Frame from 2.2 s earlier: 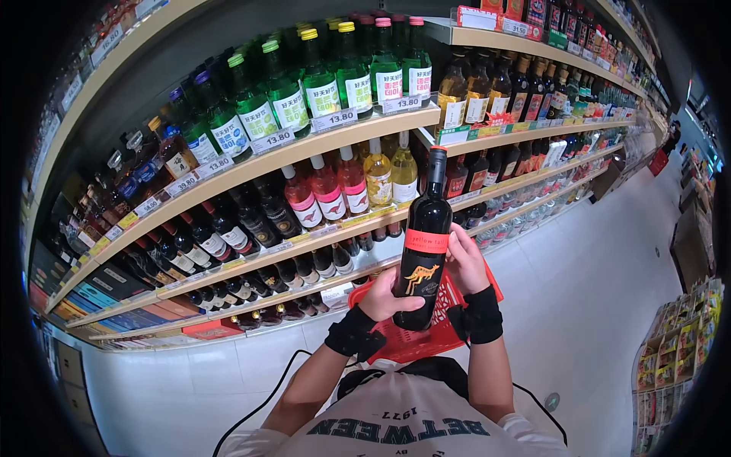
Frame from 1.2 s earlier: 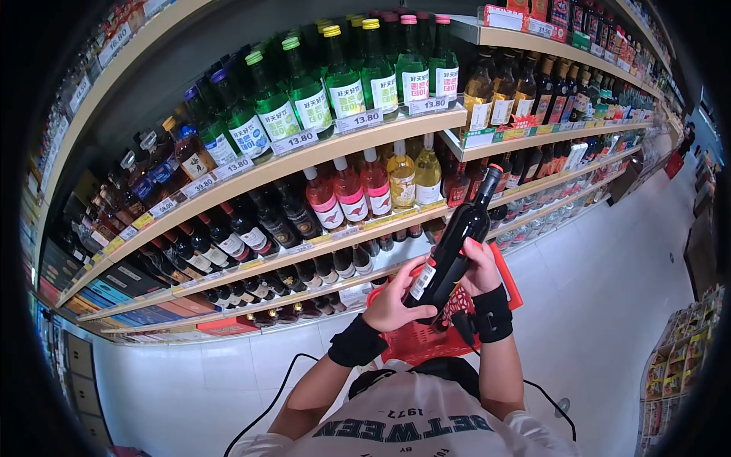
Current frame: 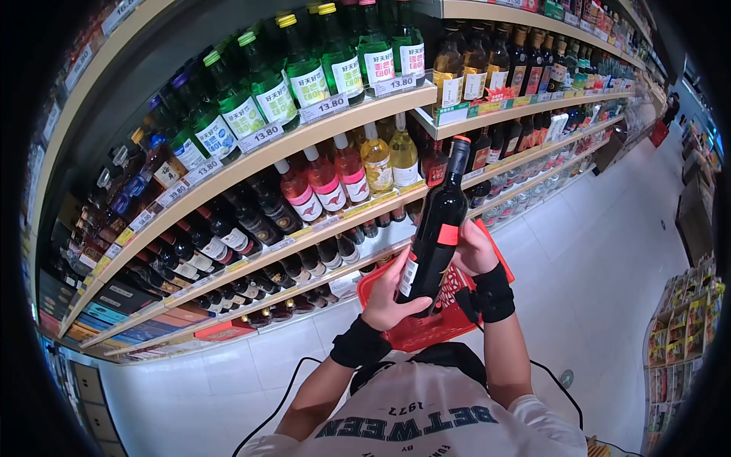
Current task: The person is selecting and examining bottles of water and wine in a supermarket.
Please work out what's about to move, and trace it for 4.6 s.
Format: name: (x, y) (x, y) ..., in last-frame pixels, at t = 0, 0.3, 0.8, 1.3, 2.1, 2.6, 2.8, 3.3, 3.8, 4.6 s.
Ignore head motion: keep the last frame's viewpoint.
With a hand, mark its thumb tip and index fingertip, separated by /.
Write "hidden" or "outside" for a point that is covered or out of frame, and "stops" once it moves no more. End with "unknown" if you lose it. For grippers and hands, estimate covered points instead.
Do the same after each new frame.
dark wine bottle with red cap and kangaroo label: (436, 236) (428, 238) (425, 227) (415, 238) (419, 226) (419, 270) (422, 275) (424, 299) (417, 288) (409, 296)
left hand: (430, 302)/(410, 246) (386, 289)/(430, 271) (426, 291)/(401, 238) (376, 284)/(424, 265) (427, 288)/(390, 242) (420, 301)/(400, 259) (411, 312)/(402, 269) (403, 341)/(414, 304) (401, 319)/(396, 295) (386, 334)/(383, 328)
right hand: (468, 218)/(438, 205) (454, 212)/(431, 197) (419, 220)/(441, 197) (434, 199)/(417, 177) (403, 230)/(431, 198) (427, 273)/(424, 236) (439, 271)/(442, 249) (450, 288)/(446, 278) (431, 295)/(438, 289) (415, 303)/(419, 298)

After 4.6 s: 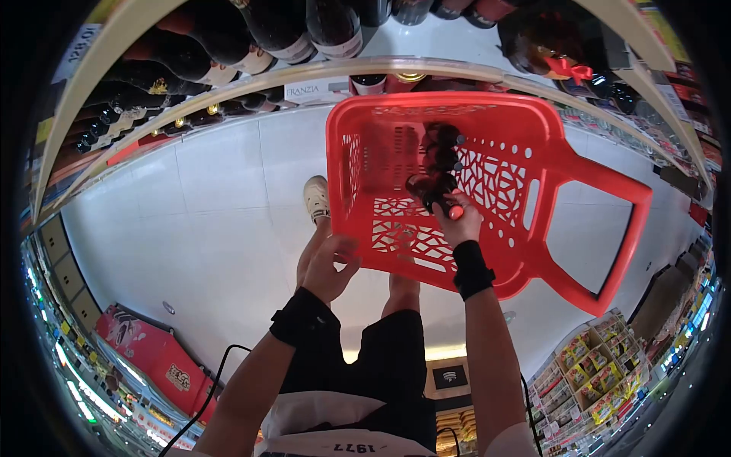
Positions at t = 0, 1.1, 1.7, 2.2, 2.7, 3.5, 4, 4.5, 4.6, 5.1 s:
dark wine bottle with red cap and kangaroo label: (434, 193) (424, 135) stops
left hand: (356, 260)/(354, 244) (359, 261)/(356, 250) (359, 255)/(358, 246) (374, 255)/(373, 247) (393, 252)/(393, 244) (339, 212)/(335, 194) (342, 220)/(342, 201) (340, 235)/(338, 217) (341, 239)/(336, 219) (336, 255)/(332, 237)
right hand: (435, 206)/(447, 197) (422, 137)/(430, 132) (423, 145)/(435, 133) (426, 182)/(425, 180) (419, 188)/(419, 189) (405, 124)/(405, 120) (367, 165)/(370, 158) (361, 257)/(366, 253) (354, 265)/(359, 260) (346, 288)/(349, 283)

